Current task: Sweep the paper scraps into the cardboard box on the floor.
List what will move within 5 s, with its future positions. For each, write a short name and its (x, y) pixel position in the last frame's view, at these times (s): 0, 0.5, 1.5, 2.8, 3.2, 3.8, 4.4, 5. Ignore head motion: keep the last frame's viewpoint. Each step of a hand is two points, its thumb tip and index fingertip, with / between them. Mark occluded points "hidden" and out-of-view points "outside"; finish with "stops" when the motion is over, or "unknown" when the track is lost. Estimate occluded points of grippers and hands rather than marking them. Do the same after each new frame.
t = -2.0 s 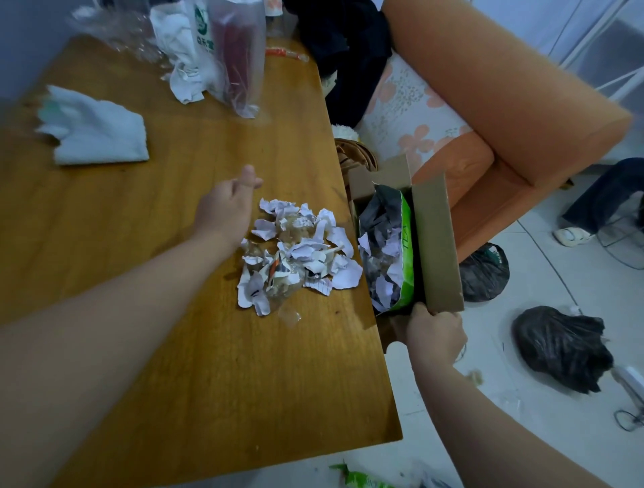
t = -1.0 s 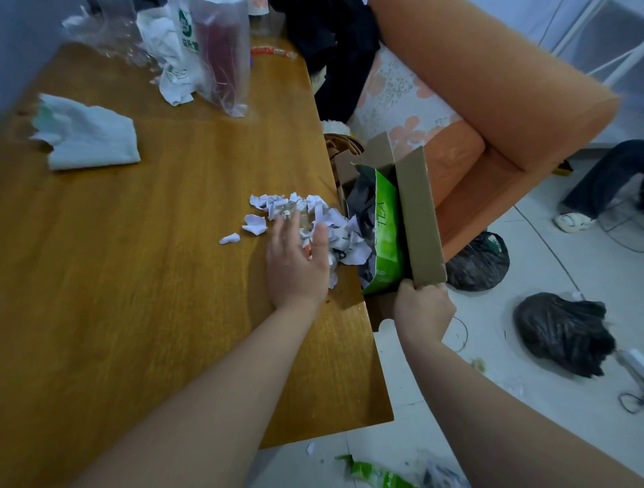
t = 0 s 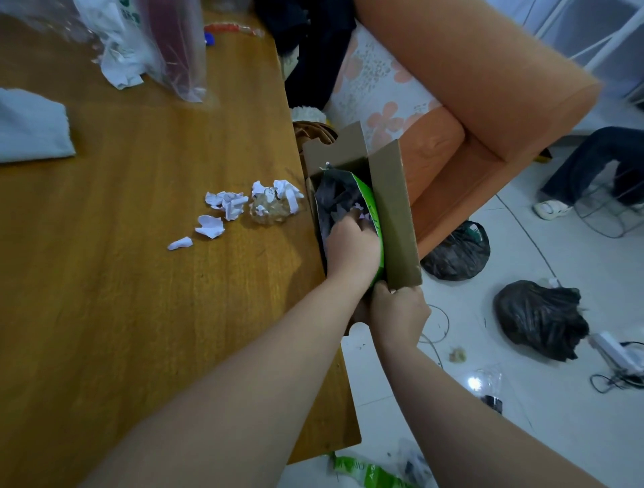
cardboard box lined with a green tea pouch: (362, 216) (368, 203) (364, 187) hidden (370, 217) (397, 268) (420, 322) (382, 404)
pile of white paper scraps: (247, 205) (247, 205) (252, 203) (347, 198) (361, 210) (390, 272) (414, 324) (376, 404)
left hand: (360, 219)/(365, 211) (356, 207)/(344, 189) (204, 203)/(156, 195) (359, 201)/(357, 202) (372, 208)/(346, 180) (390, 229)/(394, 222) (409, 338)/(396, 324) (361, 409)/(351, 400)
right hand: (386, 282)/(387, 301) (390, 273)/(397, 279) (391, 237)/(403, 242) unknown

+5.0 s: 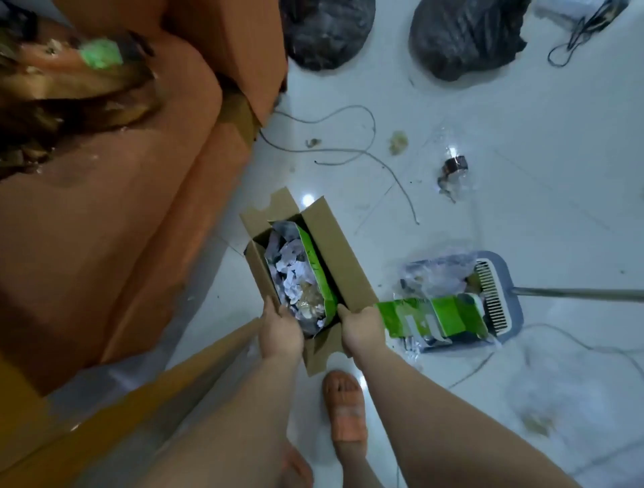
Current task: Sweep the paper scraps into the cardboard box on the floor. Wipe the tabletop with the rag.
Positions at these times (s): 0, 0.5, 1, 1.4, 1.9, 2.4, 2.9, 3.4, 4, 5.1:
cardboard box lined with a green tea pouch: (305, 274) (307, 285) (309, 274) (319, 287) stops
pile of white paper scraps: (298, 280) (306, 293) (308, 283) (316, 286) (316, 286) (316, 286) hidden hidden hidden hidden
left hand: (280, 301)/(272, 295) (288, 310)/(283, 315) (296, 303)/(290, 302) (307, 296)/(301, 302) (388, 202)/(396, 216) unknown
right hand: (335, 305)/(343, 322) (333, 309)/(337, 321) (326, 301)/(328, 311) (361, 307)/(375, 296) (395, 222)/(381, 219) unknown

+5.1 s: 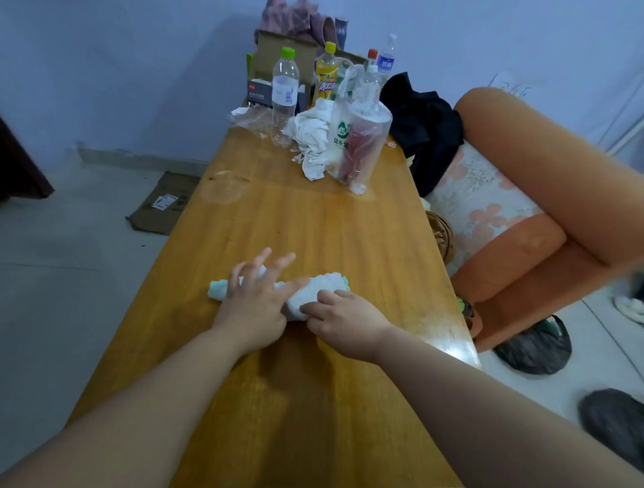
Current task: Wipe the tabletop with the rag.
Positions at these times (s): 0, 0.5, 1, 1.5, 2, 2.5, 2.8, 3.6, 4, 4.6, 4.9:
white rag with green edging: (287, 294) (298, 300) (285, 307) (239, 314) (189, 359) (165, 432) (156, 435) (198, 299) (216, 259) (226, 234) (233, 216)
left hand: (282, 305)/(307, 278) (268, 310)/(274, 302) (291, 301)/(276, 271) (248, 309)/(239, 276) (165, 370)/(168, 323) (120, 454)/(121, 398) (126, 447)/(104, 389) (204, 288)/(165, 256) (223, 252)/(190, 224) (232, 227)/(204, 203) (236, 210)/(211, 188)
right hand: (331, 332)/(327, 336) (327, 327)/(319, 309) (305, 309)/(301, 285) (265, 326)/(246, 293) (201, 378)/(196, 331) (167, 457)/(157, 397) (164, 462)/(153, 401) (204, 305)/(222, 270) (223, 268)/(239, 240) (231, 239)/(246, 216) (235, 220)/(249, 201)

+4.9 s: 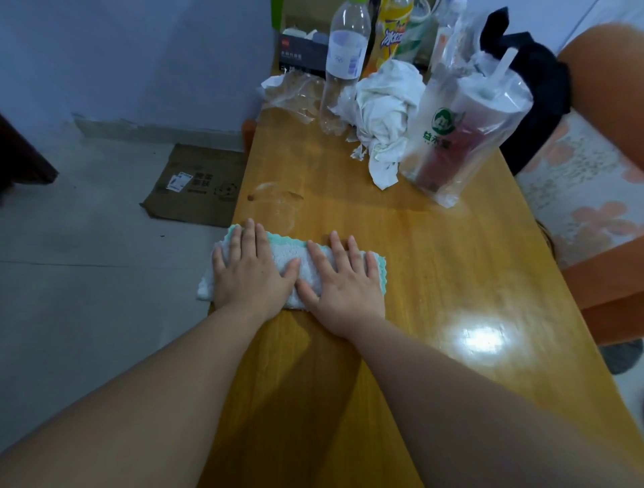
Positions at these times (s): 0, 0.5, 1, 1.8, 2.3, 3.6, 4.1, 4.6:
white rag with green edging: (294, 270) (296, 197) (294, 172) (319, 205) (339, 282) outside outside outside
left hand: (294, 253)/(255, 218) (292, 183)/(258, 158) (290, 158)/(264, 137) (323, 198)/(297, 171) (341, 278)/(320, 240) outside outside outside/(396, 461)
right hand: (298, 276)/(310, 238) (298, 197)/(303, 170) (298, 170)/(299, 146) (329, 208)/(333, 180) (348, 292)/(355, 252) outside outside outside/(464, 485)

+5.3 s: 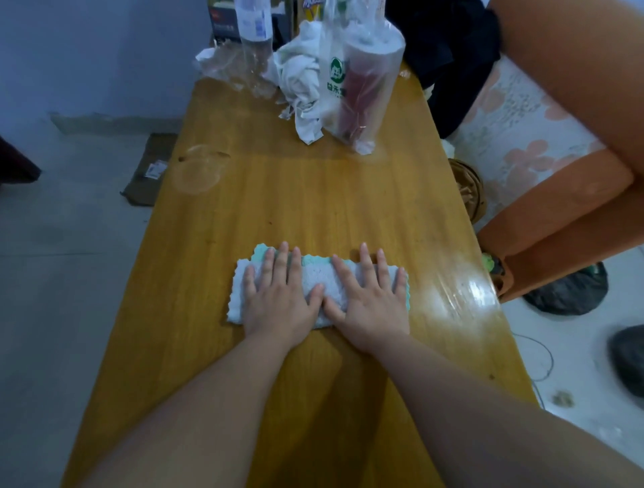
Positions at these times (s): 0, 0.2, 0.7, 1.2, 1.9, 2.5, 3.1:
white rag with green edging: (318, 290) (323, 260) (327, 198) (325, 163) (336, 168) (387, 207) (423, 320)
left hand: (319, 279)/(292, 241) (322, 250)/(299, 215) (327, 190)/(307, 163) (324, 154)/(306, 134) (337, 159)/(309, 139) (393, 202)/(372, 177) (435, 323)/(414, 275)
right hand: (324, 292)/(337, 252) (326, 262)/(341, 226) (332, 198)/(348, 171) (333, 159)/(348, 140) (347, 168)/(357, 149) (400, 209)/(411, 185) (439, 333)/(459, 293)

